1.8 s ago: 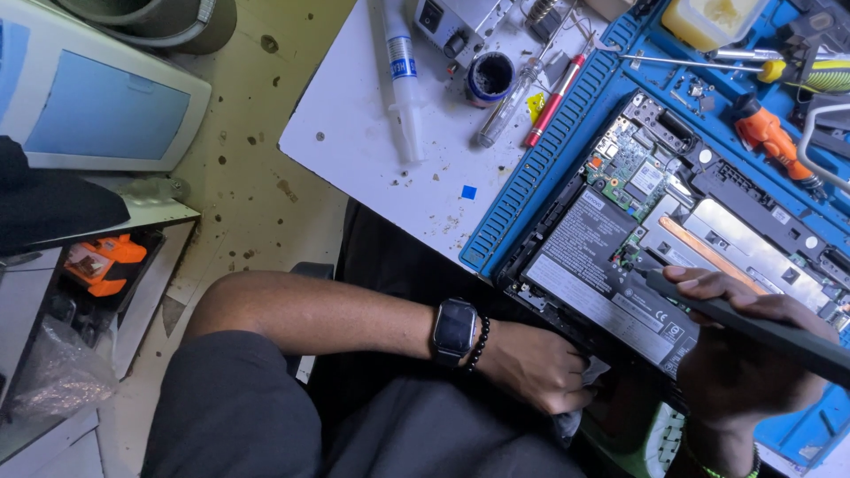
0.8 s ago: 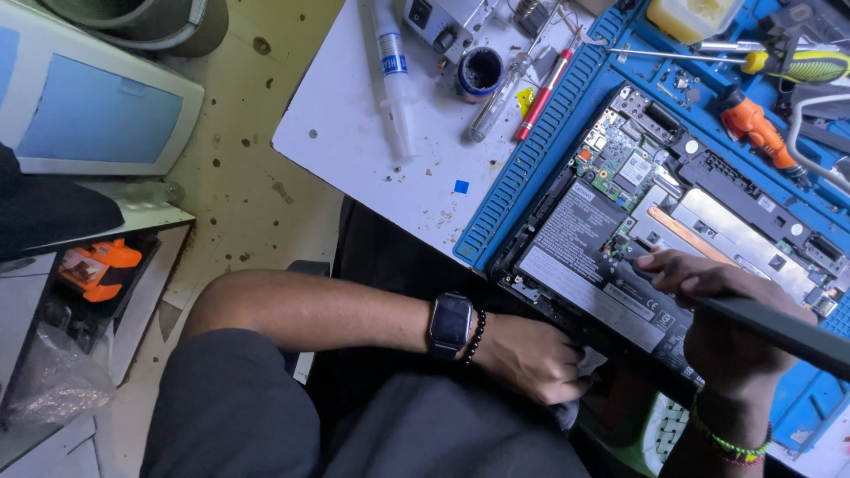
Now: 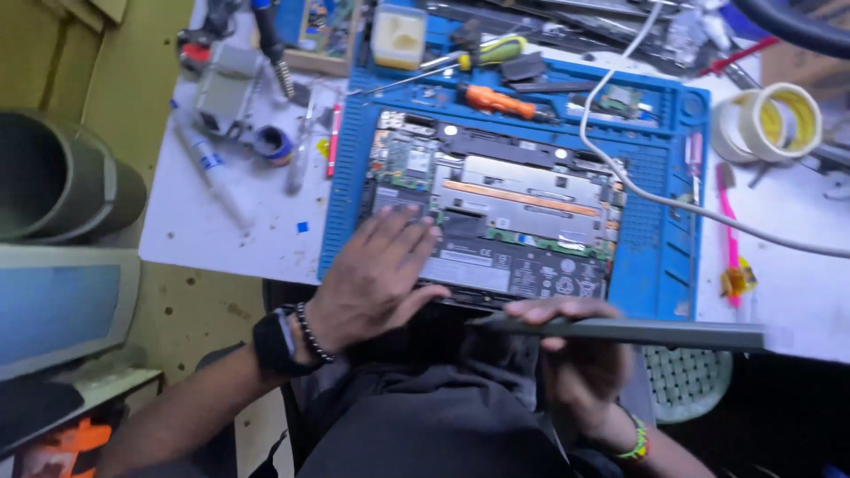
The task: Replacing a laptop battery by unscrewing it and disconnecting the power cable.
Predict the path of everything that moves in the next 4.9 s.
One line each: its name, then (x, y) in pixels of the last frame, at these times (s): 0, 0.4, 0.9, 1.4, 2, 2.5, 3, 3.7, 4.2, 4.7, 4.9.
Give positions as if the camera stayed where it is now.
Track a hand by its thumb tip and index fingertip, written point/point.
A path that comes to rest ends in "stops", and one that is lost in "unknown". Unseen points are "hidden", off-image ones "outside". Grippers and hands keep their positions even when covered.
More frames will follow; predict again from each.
dark grey pen-style electric screwdriver: (624, 332) (511, 423) (469, 404) (468, 400) (479, 375) (504, 369) (489, 372) (491, 373) (492, 375) (496, 378) (500, 384)
left hand: (452, 294)/(443, 236) (465, 289)/(464, 240) (667, 275)/(648, 278) (684, 264)/(667, 270) (668, 285)/(663, 284) (390, 273)/(386, 271) (390, 217)/(390, 215) (386, 220)/(384, 208) (392, 211)/(388, 209) (387, 208)/(386, 200) (384, 216)/(385, 207)
right hand: (550, 343)/(566, 309) (511, 401)/(483, 385) (496, 378)/(473, 361) (497, 368)/(478, 355) (495, 370)/(474, 347) (474, 382)/(466, 363) (459, 379)/(451, 366) (468, 365)/(452, 357) (464, 364)/(451, 357) (470, 369)/(451, 357) (489, 371)/(458, 357)

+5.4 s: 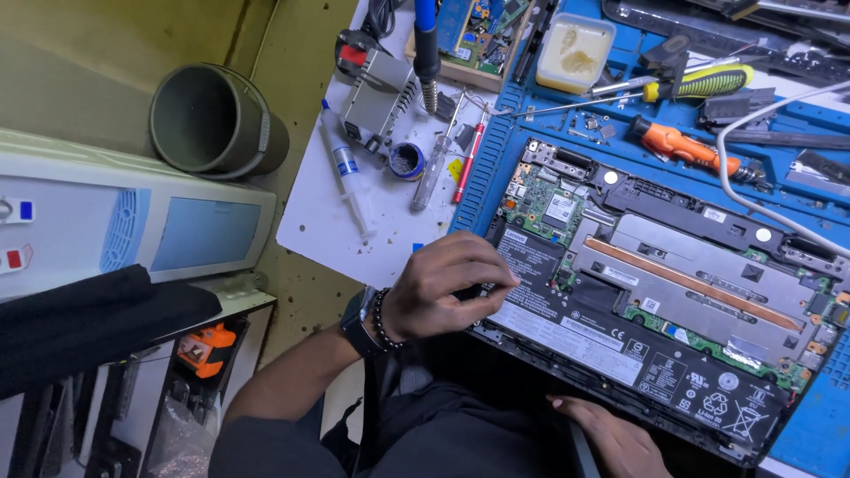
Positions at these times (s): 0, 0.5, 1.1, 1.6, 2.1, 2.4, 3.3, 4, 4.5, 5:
dark grey pen-style electric screwdriver: (582, 449) (568, 444) (547, 456) (535, 455) (547, 460) (555, 462) (568, 452) (583, 446) stops
left hand: (513, 291)/(514, 282) (509, 293)/(511, 290) (506, 286)/(511, 285) (516, 295)/(517, 285) (512, 289)/(509, 281) (512, 294)/(507, 280) (523, 294)/(517, 281) (518, 284)/(515, 257) (516, 282)/(508, 241) (519, 285)/(507, 248)
right hand: outside/(556, 396) (550, 475)/(559, 394) (585, 437)/(552, 405) (573, 430)/(549, 400) (585, 433)/(559, 404) (590, 435)/(565, 407) (566, 465)/(556, 405) (564, 467)/(569, 402) (555, 468)/(567, 399) (560, 474)/(570, 401)

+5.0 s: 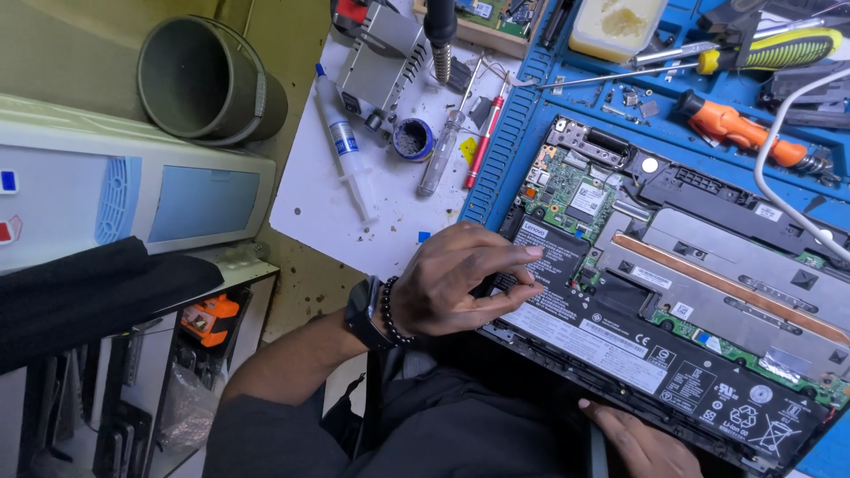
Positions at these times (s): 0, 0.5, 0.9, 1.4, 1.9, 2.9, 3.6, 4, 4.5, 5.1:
dark grey pen-style electric screwdriver: (598, 451) (585, 456) (552, 476) outside outside outside outside outside outside outside
tiny screw: hidden hidden hidden hidden hidden hidden hidden (681, 393) (589, 386) outside
left hand: (541, 287)/(533, 252) (547, 293)/(551, 274) (597, 357)/(616, 355) outside outside outside outside (673, 390)/(697, 392) (584, 393)/(602, 380) (565, 466)/(536, 448)
right hand: (571, 477)/(584, 401) (575, 472)/(572, 397) (582, 450)/(556, 417) outside/(548, 460) outside outside outside outside outside outside

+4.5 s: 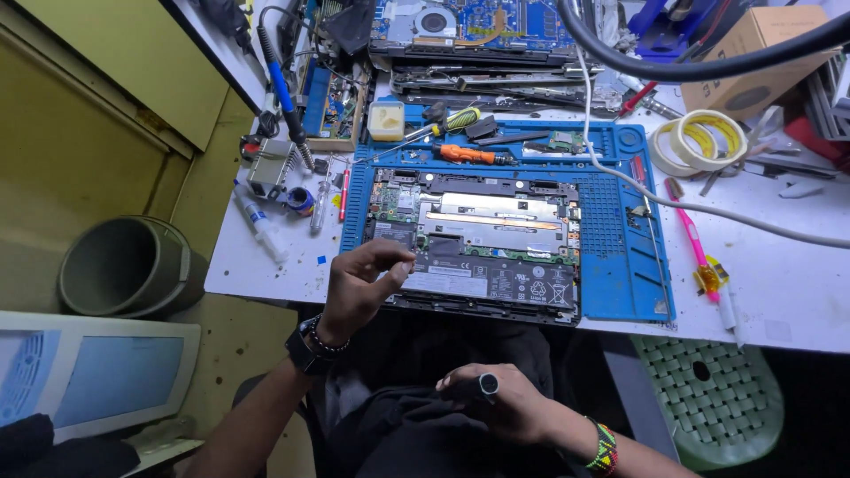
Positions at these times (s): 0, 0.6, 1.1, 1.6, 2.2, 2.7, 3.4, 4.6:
dark grey pen-style electric screwdriver: (470, 388) (529, 271) (524, 273) (523, 271) (483, 217) (390, 165) stops
tiny screw: (410, 263) (412, 300) (407, 303) (407, 300) (394, 255) hidden hidden hidden
left hand: (410, 268)/(415, 256) (407, 302)/(382, 288) (404, 304)/(380, 305) (407, 304)/(381, 303) (398, 265)/(390, 257) (387, 217)/(384, 203) (383, 220)/(382, 210) (389, 210)/(384, 194)
right hand: (456, 407)/(446, 386) (486, 297)/(503, 265) (482, 295)/(500, 264) (481, 295)/(500, 266) (429, 257)/(433, 227) (382, 197)/(368, 180) stops

